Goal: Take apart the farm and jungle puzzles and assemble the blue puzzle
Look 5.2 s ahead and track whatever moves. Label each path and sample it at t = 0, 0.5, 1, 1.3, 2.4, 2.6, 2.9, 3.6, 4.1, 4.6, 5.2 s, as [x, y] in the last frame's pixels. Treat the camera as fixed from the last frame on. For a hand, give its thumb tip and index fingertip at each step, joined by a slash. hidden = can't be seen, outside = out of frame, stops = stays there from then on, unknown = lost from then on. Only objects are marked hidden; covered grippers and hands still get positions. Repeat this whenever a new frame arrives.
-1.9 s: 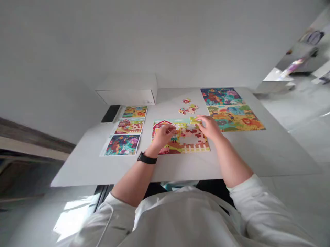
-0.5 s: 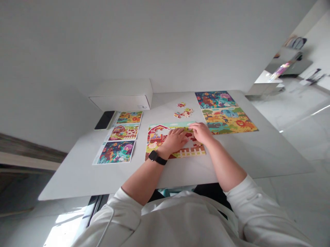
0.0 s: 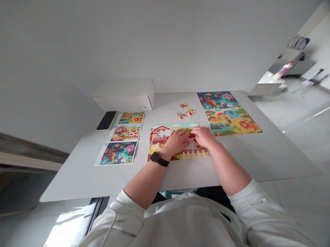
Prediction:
red barn window puzzle piece: [183, 106] [183, 106] [183, 106] [183, 106] [186, 99] [185, 109] [181, 127] [170, 131] [170, 131] [172, 133] [173, 134]
left hand: [189, 140]/[191, 136] [189, 141]/[191, 137] [171, 119]/[171, 132] [143, 117]/[154, 126] [142, 119]/[147, 125] [146, 116]/[148, 125] [139, 109]/[144, 119] [169, 130]/[166, 131] [168, 130]/[167, 132] [164, 134]/[167, 131] [172, 138]/[175, 136]
right hand: [196, 134]/[188, 133] [196, 135]/[189, 135] [197, 114]/[195, 114] [189, 107]/[188, 105] [187, 99]/[188, 99] [187, 107]/[190, 107] [185, 123]/[186, 124] [180, 129]/[178, 126] [179, 134]/[173, 131] [178, 134]/[174, 132] [179, 136]/[174, 135]

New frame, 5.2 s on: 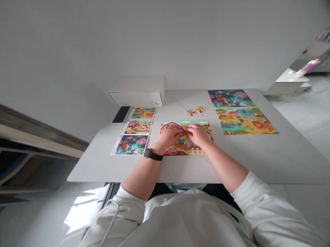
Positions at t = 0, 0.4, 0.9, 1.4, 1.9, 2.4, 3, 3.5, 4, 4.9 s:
green and white puzzle piece: [201, 108] [201, 108] [201, 108] [201, 108] [201, 108] [202, 108] [192, 116] [185, 127] [189, 128] [194, 135]
left hand: [181, 134]/[184, 132] [180, 134]/[184, 133] [182, 136]/[184, 135] [177, 128]/[179, 129] [166, 117]/[166, 130] [167, 117]/[168, 130] [162, 115]/[166, 120] [171, 118]/[170, 127] [182, 127]/[179, 131] [189, 137]/[188, 140]
right hand: [188, 132]/[183, 131] [187, 133]/[183, 132] [187, 136]/[183, 135] [196, 124]/[193, 122] [207, 110]/[206, 108] [203, 112]/[204, 110] [195, 117]/[198, 117] [187, 125]/[189, 125] [195, 118]/[194, 120] [197, 136]/[199, 135]

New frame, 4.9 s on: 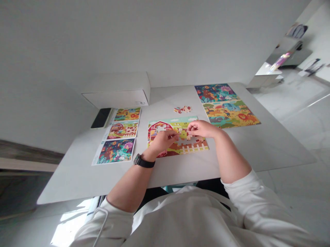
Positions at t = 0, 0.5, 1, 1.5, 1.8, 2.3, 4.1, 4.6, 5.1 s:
cow-spotted puzzle piece: [187, 109] [187, 109] [187, 109] [187, 109] [187, 109] [187, 109] [187, 110] [193, 116] [192, 124]
left hand: [179, 136]/[178, 139] [180, 143]/[183, 140] [174, 135]/[178, 134] [173, 137]/[177, 134] [174, 140]/[178, 137] [175, 140]/[179, 137] [160, 125]/[163, 121] [164, 128]/[169, 124] [170, 130]/[173, 129]
right hand: [187, 135]/[188, 133] [196, 138]/[194, 137] [189, 134]/[189, 134] [184, 137]/[182, 136] [184, 137]/[183, 137] [187, 139]/[184, 138] [189, 113]/[192, 110] [194, 118]/[196, 112] [191, 126]/[193, 124]

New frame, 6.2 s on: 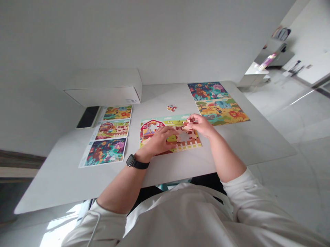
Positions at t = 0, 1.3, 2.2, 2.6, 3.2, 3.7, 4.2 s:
cow-spotted puzzle piece: [189, 126] [182, 135] [184, 136] [184, 135] [184, 132] stops
left hand: [175, 145]/[179, 135] [175, 149]/[179, 138] [178, 150]/[185, 141] [178, 151]/[186, 142] [165, 126]/[166, 127] [138, 113]/[139, 126] [144, 116]/[145, 127]
right hand: [186, 125]/[188, 122] [183, 136]/[183, 134] [187, 133]/[190, 132] [187, 137]/[188, 136] [185, 123]/[186, 123] [177, 110]/[177, 108] [173, 113]/[175, 106]

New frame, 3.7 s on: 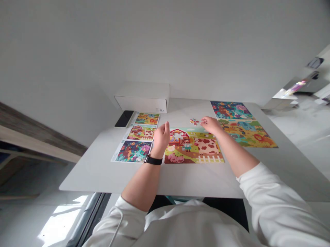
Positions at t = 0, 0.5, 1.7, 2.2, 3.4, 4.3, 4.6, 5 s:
red and white barn roof puzzle piece: [194, 122] [195, 121] [191, 138] [193, 134] [188, 131] [181, 129] [181, 129] [178, 133]
left hand: [168, 122]/[166, 133] [172, 125]/[171, 135] [190, 135]/[187, 137] [191, 134]/[187, 136] [177, 131]/[179, 124] [178, 127]/[174, 131] [178, 127]/[173, 131] [163, 124]/[161, 124]
right hand: [200, 124]/[200, 121] [195, 126]/[196, 120] [193, 136]/[192, 137] [196, 134]/[196, 136] [193, 130]/[192, 131] [183, 132]/[183, 128] [182, 134]/[181, 130] [184, 135]/[179, 133]

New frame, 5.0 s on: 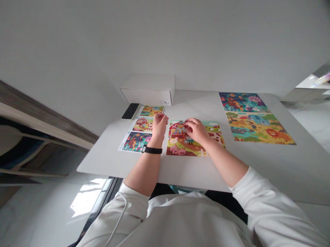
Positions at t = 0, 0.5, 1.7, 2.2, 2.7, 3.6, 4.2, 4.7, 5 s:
farm jigsaw puzzle: [196, 138] [196, 138] [196, 138] [196, 138] [197, 138] [203, 110] stops
left hand: [166, 116]/[165, 117] [171, 128]/[176, 125] [177, 130]/[178, 130] [179, 134]/[180, 131] [177, 149]/[179, 137] [187, 121]/[187, 114] [186, 124]/[189, 114] [194, 134]/[187, 141] [191, 132]/[189, 138]
right hand: [187, 128]/[183, 126] [186, 131]/[181, 129] [184, 134]/[180, 132] [190, 145]/[184, 137] [215, 155]/[207, 148] [218, 124]/[212, 120] [216, 128]/[209, 121] [207, 134]/[204, 139] [205, 138]/[204, 141]

